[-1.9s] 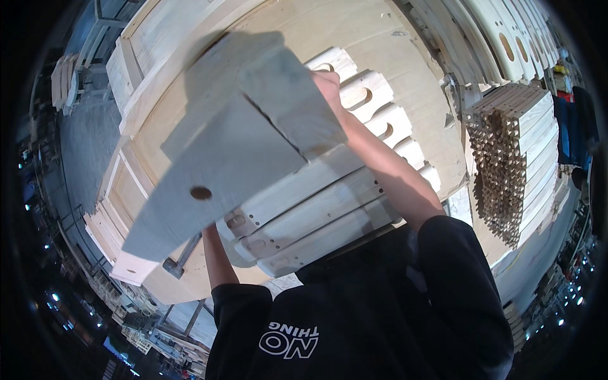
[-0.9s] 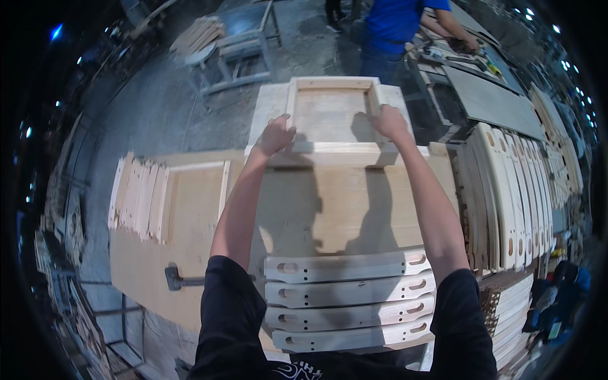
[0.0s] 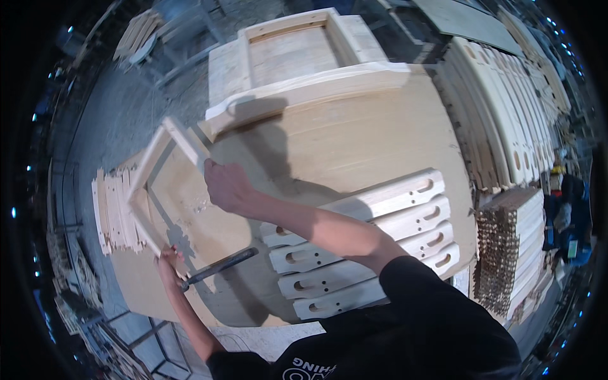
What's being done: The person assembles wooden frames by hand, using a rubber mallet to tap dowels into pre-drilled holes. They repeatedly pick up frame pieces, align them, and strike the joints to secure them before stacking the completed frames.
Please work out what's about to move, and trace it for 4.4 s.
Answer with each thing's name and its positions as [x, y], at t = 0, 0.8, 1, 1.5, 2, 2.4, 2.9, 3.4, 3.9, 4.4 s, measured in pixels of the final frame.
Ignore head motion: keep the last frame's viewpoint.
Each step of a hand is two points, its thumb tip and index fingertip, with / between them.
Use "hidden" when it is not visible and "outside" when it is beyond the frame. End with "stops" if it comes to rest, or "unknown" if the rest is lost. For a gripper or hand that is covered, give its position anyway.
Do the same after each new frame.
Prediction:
U-shaped wooden frame: [166, 176] [372, 263] [380, 265] [374, 255] [376, 263] [383, 258] [396, 279] [371, 236] [387, 221] [409, 237]
black rubber mallet: [214, 269] [214, 269] [214, 269] [214, 269] [214, 269] [214, 269] [214, 269] [214, 269] [214, 269] [207, 257]
left hand: [167, 245]/[169, 243] [315, 230]/[305, 220] [312, 232]/[305, 227] [294, 227]/[287, 223] [291, 223]/[284, 216] [290, 224]/[281, 215] [293, 227]/[284, 215] [305, 230]/[295, 215] [324, 232]/[315, 217] [354, 229]/[344, 212]
right hand: [215, 184]/[216, 173] [437, 200]/[441, 189] [444, 195]/[441, 184] [414, 202]/[417, 193] [415, 211]/[422, 197] [422, 207]/[425, 193] [411, 210]/[416, 192] [413, 202]/[420, 187] [356, 326]/[359, 317] [202, 269]/[205, 260]

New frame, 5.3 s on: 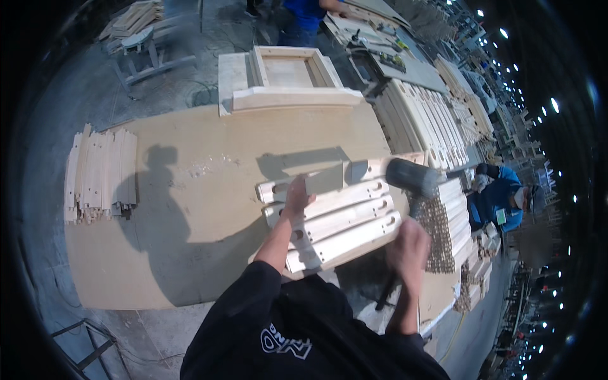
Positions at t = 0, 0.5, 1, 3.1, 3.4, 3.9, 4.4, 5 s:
U-shaped wooden frame: [351, 175] [361, 169] [300, 67] stops
three slotted wooden rails: [337, 221] [337, 221] [337, 221] [332, 224] [306, 134] [315, 132] stops
black rubber mallet: [410, 204] [443, 204] [247, 230] [224, 210] [224, 210] [224, 210] [224, 210] hidden
left hand: [313, 183]/[308, 171] [317, 182]/[312, 169] [192, 183]/[175, 168] [329, 257]/[337, 232] [306, 162]/[307, 132] [238, 238]/[219, 234] [219, 220]/[206, 214] [349, 240]/[346, 224]
right hand: [406, 221]/[399, 230] [446, 199]/[433, 216] [252, 242]/[261, 238] [355, 247]/[348, 220] [317, 166]/[324, 127] [352, 229]/[364, 215] [356, 258]/[365, 245] [395, 281]/[397, 284]

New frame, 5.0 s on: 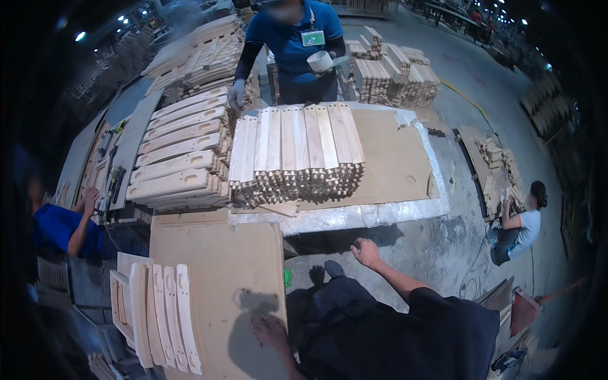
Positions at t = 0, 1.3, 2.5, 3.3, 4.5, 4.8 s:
left hand: [272, 318]/[255, 317] [255, 313]/[243, 317] stops
right hand: [350, 248]/[357, 241] [362, 228]/[379, 212] stops

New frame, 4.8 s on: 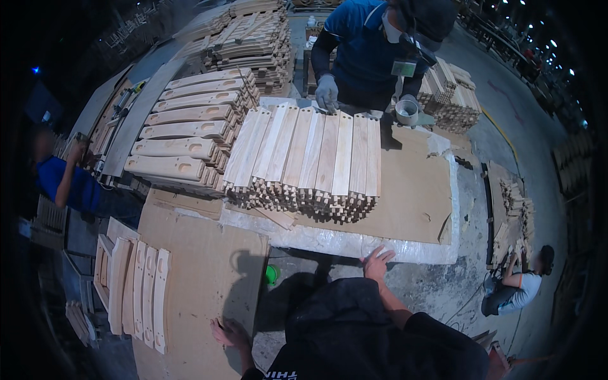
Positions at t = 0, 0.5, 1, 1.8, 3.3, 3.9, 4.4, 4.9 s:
pair of doweled wooden slats: [366, 155] [366, 155] [366, 155] [366, 157] [368, 226] [256, 285] [203, 330] [194, 338]
pair of doweled wooden slats: [335, 153] [335, 153] [335, 153] [335, 153] [335, 153] [336, 150] [338, 159] [337, 170]
left hand: [224, 318]/[212, 317] [225, 317]/[212, 317] [225, 315]/[211, 315] [226, 317]/[215, 314] [348, 206]/[383, 211] [229, 288]/[261, 272] [187, 336]/[201, 316] [190, 334]/[197, 329]
right hand: [360, 258]/[385, 243] [360, 258]/[385, 244] [362, 257]/[383, 245] [356, 203]/[364, 198] [358, 285]/[373, 280] [319, 167]/[352, 151] [322, 177]/[356, 156] [320, 207]/[356, 183]

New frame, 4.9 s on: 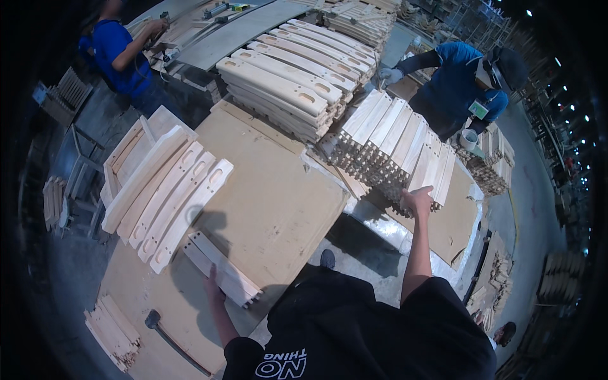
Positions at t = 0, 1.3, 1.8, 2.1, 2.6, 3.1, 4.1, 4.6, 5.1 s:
pair of doweled wooden slats: [221, 269] [197, 313] [195, 307] [196, 311] [199, 332] [189, 327] stops
pair of doweled wooden slats: [425, 171] [208, 296] [215, 291] [217, 290] [201, 309] stops
pair of doweled wooden slats: [409, 142] [409, 142] [409, 142] [409, 142] [409, 142] [408, 144] [394, 198] [231, 271] [203, 300]
left hand: [207, 263]/[212, 261] [209, 309]/[193, 308] [216, 302]/[201, 297] [214, 308]/[197, 310] [210, 310]/[191, 311] [330, 228]/[327, 216] [391, 212]/[384, 207] [251, 265]/[249, 264] [218, 284]/[221, 293]
right hand: [401, 191]/[431, 187] [235, 322]/[224, 293] [227, 304]/[226, 272] [229, 299]/[227, 274] [243, 277]/[250, 268] [384, 172]/[401, 160] [371, 255]/[388, 236] [271, 273]/[271, 253] [234, 283]/[237, 273]

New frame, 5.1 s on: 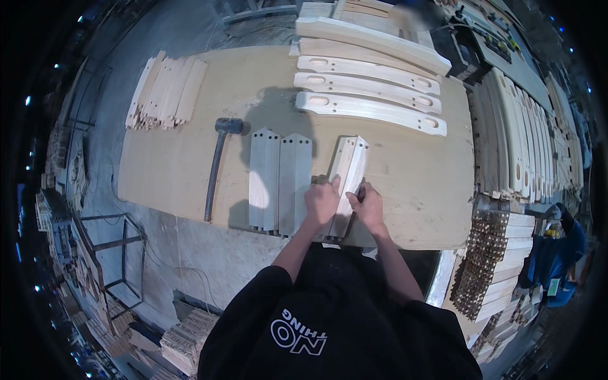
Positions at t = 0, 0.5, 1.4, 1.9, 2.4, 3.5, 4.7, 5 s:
pair of doweled wooden slats: [264, 180] [264, 170] [371, 197] [371, 197] hidden hidden [276, 182] [263, 179]
pair of doweled wooden slats: [345, 185] [327, 179] [473, 233] stops
pair of doweled wooden slats: hidden hidden [518, 247] [516, 250] [511, 254] [497, 250] [353, 188] [359, 196]
left hand: [339, 181]/[327, 187] [285, 184]/[254, 171] [461, 240]/[462, 235] [502, 234]/[516, 215] unknown
right hand: [348, 195]/[360, 194] [337, 191]/[342, 188] [497, 244]/[508, 241] [489, 249]/[498, 243] [487, 264]/[481, 264] [489, 254]/[484, 245] [354, 209]/[359, 205] [374, 210]/[382, 210]

